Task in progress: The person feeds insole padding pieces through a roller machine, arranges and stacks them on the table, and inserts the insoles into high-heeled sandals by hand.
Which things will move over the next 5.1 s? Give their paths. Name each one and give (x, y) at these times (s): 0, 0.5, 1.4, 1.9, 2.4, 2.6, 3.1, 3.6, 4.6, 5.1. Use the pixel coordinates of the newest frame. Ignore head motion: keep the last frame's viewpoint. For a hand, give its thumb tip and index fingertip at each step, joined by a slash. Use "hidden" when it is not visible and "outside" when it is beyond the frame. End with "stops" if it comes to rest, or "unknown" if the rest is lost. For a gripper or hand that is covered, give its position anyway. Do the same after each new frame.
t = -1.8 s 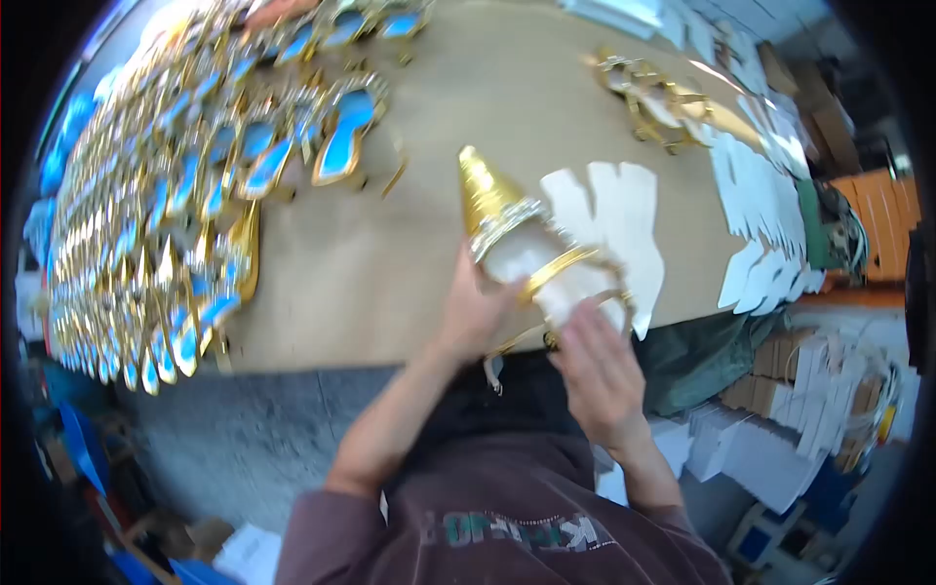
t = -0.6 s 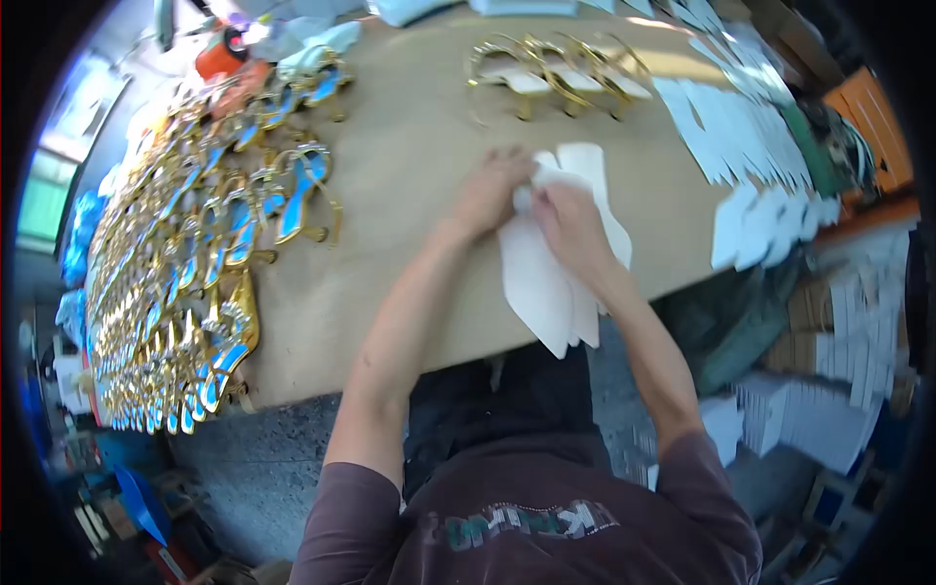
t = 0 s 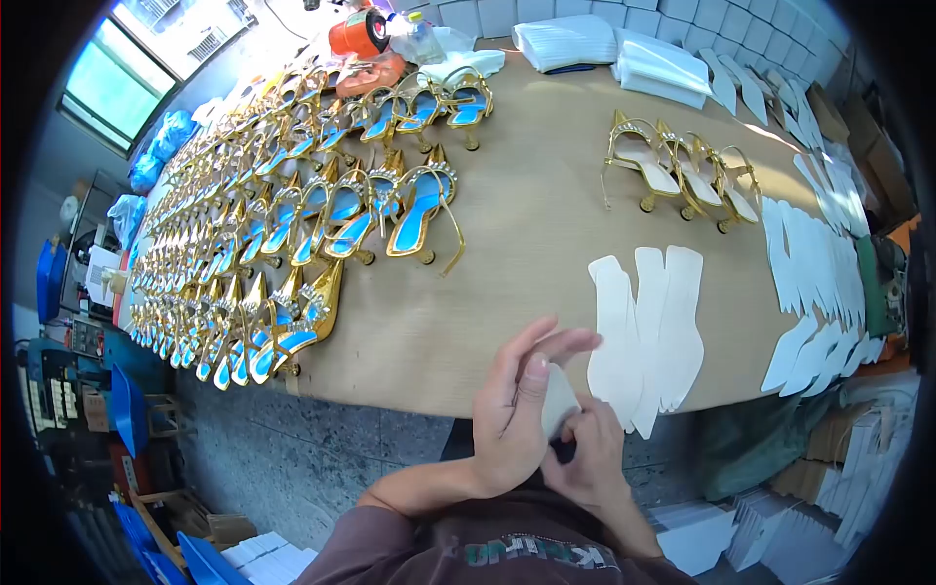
gold high-heeled sandal: (468, 102) (486, 128) (486, 365) (482, 372) (482, 372) (483, 372) (492, 389) (493, 379) (522, 348) (511, 338)
white insole: (557, 402) (675, 443) (551, 445) (487, 360) (484, 359) (486, 359) (481, 364) (481, 372) (508, 331) (513, 361)
left hand: (550, 361)/(553, 306) (475, 139)/(470, 156) (463, 292)/(505, 310) (397, 291)/(501, 307) (394, 297)/(502, 305) (393, 297)/(502, 304) (472, 313)/(499, 325) (471, 317)/(492, 324) (476, 313)/(498, 295) (467, 283)/(481, 266)
right hand: (546, 449)/(570, 435) (656, 473)/(674, 426) (565, 494)/(570, 454) (510, 415)/(510, 376) (508, 413)/(505, 372) (507, 413)/(504, 371) (489, 430)/(500, 383) (484, 446)/(494, 399) (461, 408)/(502, 363) (444, 414)/(472, 342)

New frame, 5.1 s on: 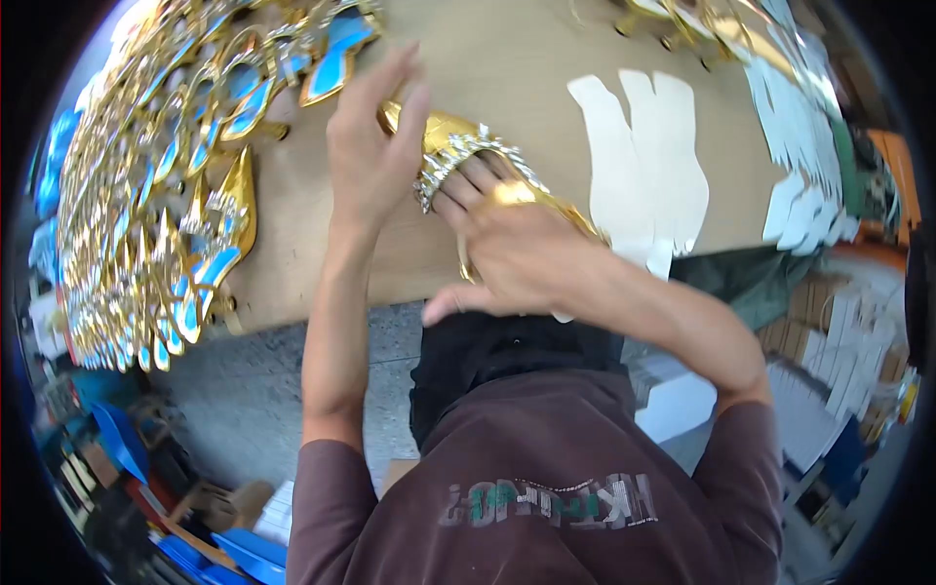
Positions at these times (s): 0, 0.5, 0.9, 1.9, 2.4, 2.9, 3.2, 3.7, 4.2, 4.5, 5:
gold high-heeled sandal: (490, 178) (528, 184) (523, 172) outside outside outside outside outside hidden hidden hidden
gold high-heeled sandal: (224, 241) (224, 241) (224, 241) (224, 241) (224, 241) (224, 241) (217, 248) (415, 280) (502, 210) (506, 220) (523, 221)
white insole: (505, 205) (560, 244) (546, 199) outside outside outside outside outside hidden hidden hidden
white insole: (613, 175) (613, 175) (613, 175) (621, 193) (637, 372) (431, 371) (526, 311) (703, 278) (570, 227) (510, 194) (507, 191)
left hand: (424, 106)/(441, 81) (460, 97)/(466, 93) (452, 69)/(477, 60) (587, 106)/(600, 82) (602, 121)/(600, 104) (395, 387)/(384, 309) (178, 342)/(171, 341) (284, 280)/(306, 228) (386, 90)/(514, 110) (367, 106)/(517, 126) (483, 108)/(508, 140)
right hand: (428, 298)/(442, 190) (422, 217)/(485, 196) (576, 291)/(575, 221) (605, 108)/(604, 93) (670, 424)/(664, 422) (499, 395)/(511, 378) (548, 361)/(550, 312) (689, 348)/(693, 274) (620, 297)/(603, 242) (566, 262)/(542, 203) (557, 254)/(539, 187)

